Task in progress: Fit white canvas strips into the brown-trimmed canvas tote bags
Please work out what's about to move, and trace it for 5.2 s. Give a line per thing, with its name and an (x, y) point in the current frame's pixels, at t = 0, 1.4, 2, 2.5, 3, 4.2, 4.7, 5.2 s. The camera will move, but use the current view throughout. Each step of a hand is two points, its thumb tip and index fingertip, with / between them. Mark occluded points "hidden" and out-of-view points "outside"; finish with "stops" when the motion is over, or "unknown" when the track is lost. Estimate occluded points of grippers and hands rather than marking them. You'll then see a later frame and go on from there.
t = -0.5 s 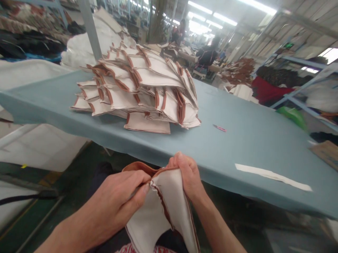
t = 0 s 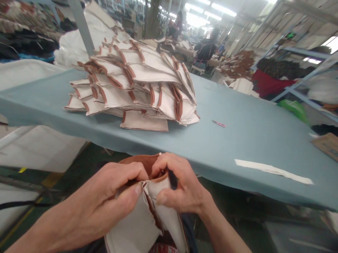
brown-trimmed canvas tote bag: (148, 214) (114, 230) (113, 235) (119, 225) (139, 214) (124, 206) (130, 223) (131, 220)
left hand: (139, 182)/(135, 202) (116, 209)/(112, 225) (109, 201)/(110, 213) (119, 191)/(119, 206) (123, 206)/(144, 211) (111, 224)/(98, 245) unknown
right hand: (152, 198)/(157, 181) (120, 211)/(132, 209) (128, 202)/(134, 202) (135, 200)/(138, 202) (138, 217)/(147, 206) (135, 225)/(134, 238) (143, 213)/(156, 205) (145, 221)/(156, 214)

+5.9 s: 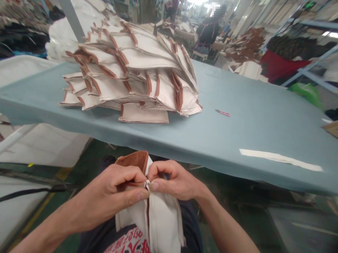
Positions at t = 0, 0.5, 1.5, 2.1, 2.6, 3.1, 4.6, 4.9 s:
brown-trimmed canvas tote bag: (149, 209) (148, 210) (138, 218) (138, 225) (136, 228) (136, 230) (132, 236) (134, 234)
left hand: (145, 188)/(133, 200) (141, 190)/(131, 203) (126, 189)/(120, 209) (120, 193)/(125, 205) (120, 199)/(128, 211) (121, 213)/(133, 214) unknown
right hand: (145, 193)/(154, 189) (138, 201)/(150, 193) (120, 205)/(140, 199) (140, 198)/(146, 202) (120, 211)/(139, 208) (129, 200)/(143, 206) (116, 239)/(140, 226) (127, 218)/(139, 222)

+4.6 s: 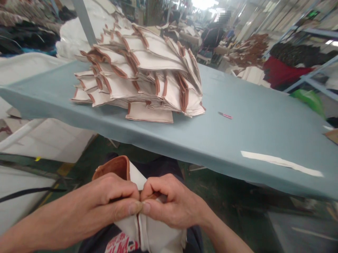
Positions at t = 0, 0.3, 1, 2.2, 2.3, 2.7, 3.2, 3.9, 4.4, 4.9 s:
brown-trimmed canvas tote bag: (145, 219) (145, 219) (140, 221) (152, 207) (153, 205) (153, 204) (152, 200) (153, 199) (153, 197) (152, 196)
right hand: (132, 219)/(151, 212) (139, 204)/(150, 209) (135, 196)/(144, 203) (142, 185)/(156, 193) (144, 184)/(158, 190) (144, 185)/(158, 191) (147, 174)/(154, 178) (147, 184)/(156, 183) (150, 179)/(155, 183) (149, 178)/(155, 182)

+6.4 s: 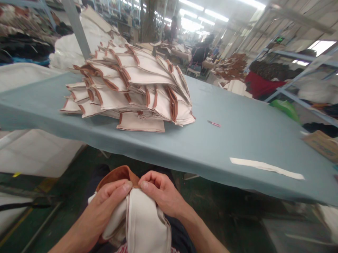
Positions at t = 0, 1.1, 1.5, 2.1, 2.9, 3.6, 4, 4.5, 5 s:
brown-trimmed canvas tote bag: (135, 211) (133, 214) (133, 214) (134, 216) (135, 215) (135, 220) stops
left hand: (131, 183)/(132, 201) (131, 184)/(131, 202) (132, 184)/(133, 203) (132, 186)/(130, 203) (135, 188)/(136, 201) (136, 190)/(135, 205) (135, 193)/(133, 209) (136, 194)/(135, 210) (138, 194)/(136, 210)
right hand: (140, 182)/(141, 189) (138, 184)/(139, 191) (138, 185)/(140, 192) (139, 185)/(140, 191) (141, 186)/(141, 193) (142, 189)/(142, 196) (141, 191)/(142, 197) stops

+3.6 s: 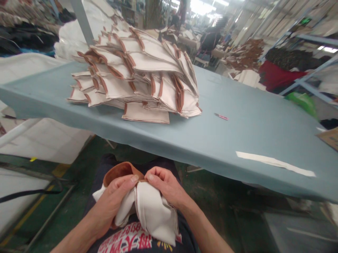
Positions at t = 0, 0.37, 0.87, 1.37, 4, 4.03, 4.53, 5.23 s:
brown-trimmed canvas tote bag: (139, 202) (139, 203) (139, 204) (140, 204) hidden hidden hidden (178, 167)
white canvas strip: (276, 162) (276, 162) (276, 162) (276, 162) (292, 151) (291, 151) (278, 144) (243, 132)
right hand: (146, 175)/(146, 182) (146, 177)/(146, 183) (146, 178)/(147, 185) (148, 178)/(147, 184) (238, 150)/(241, 151) (237, 150)/(241, 151) (228, 143)/(228, 147) (197, 138)/(195, 144)

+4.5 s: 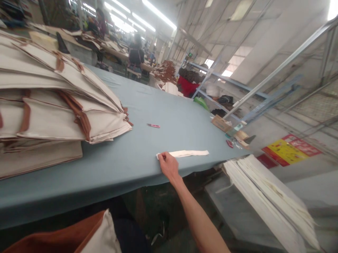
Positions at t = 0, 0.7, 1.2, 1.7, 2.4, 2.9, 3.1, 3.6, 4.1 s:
brown-trimmed canvas tote bag: hidden (88, 240) (100, 222) (96, 227) (93, 237) (87, 242) (86, 244) stops
white canvas strip: (183, 153) (156, 158) (154, 155) (154, 156) (153, 158) (152, 159) (151, 159) (153, 159) (158, 157)
right hand: (162, 156)/(163, 158) (127, 166)/(126, 174) (122, 172)/(124, 171) (125, 168)/(126, 172) (119, 173)/(122, 173) (123, 169)/(124, 171) (119, 174)/(116, 171) (119, 169)/(119, 171) (129, 160)/(129, 163)

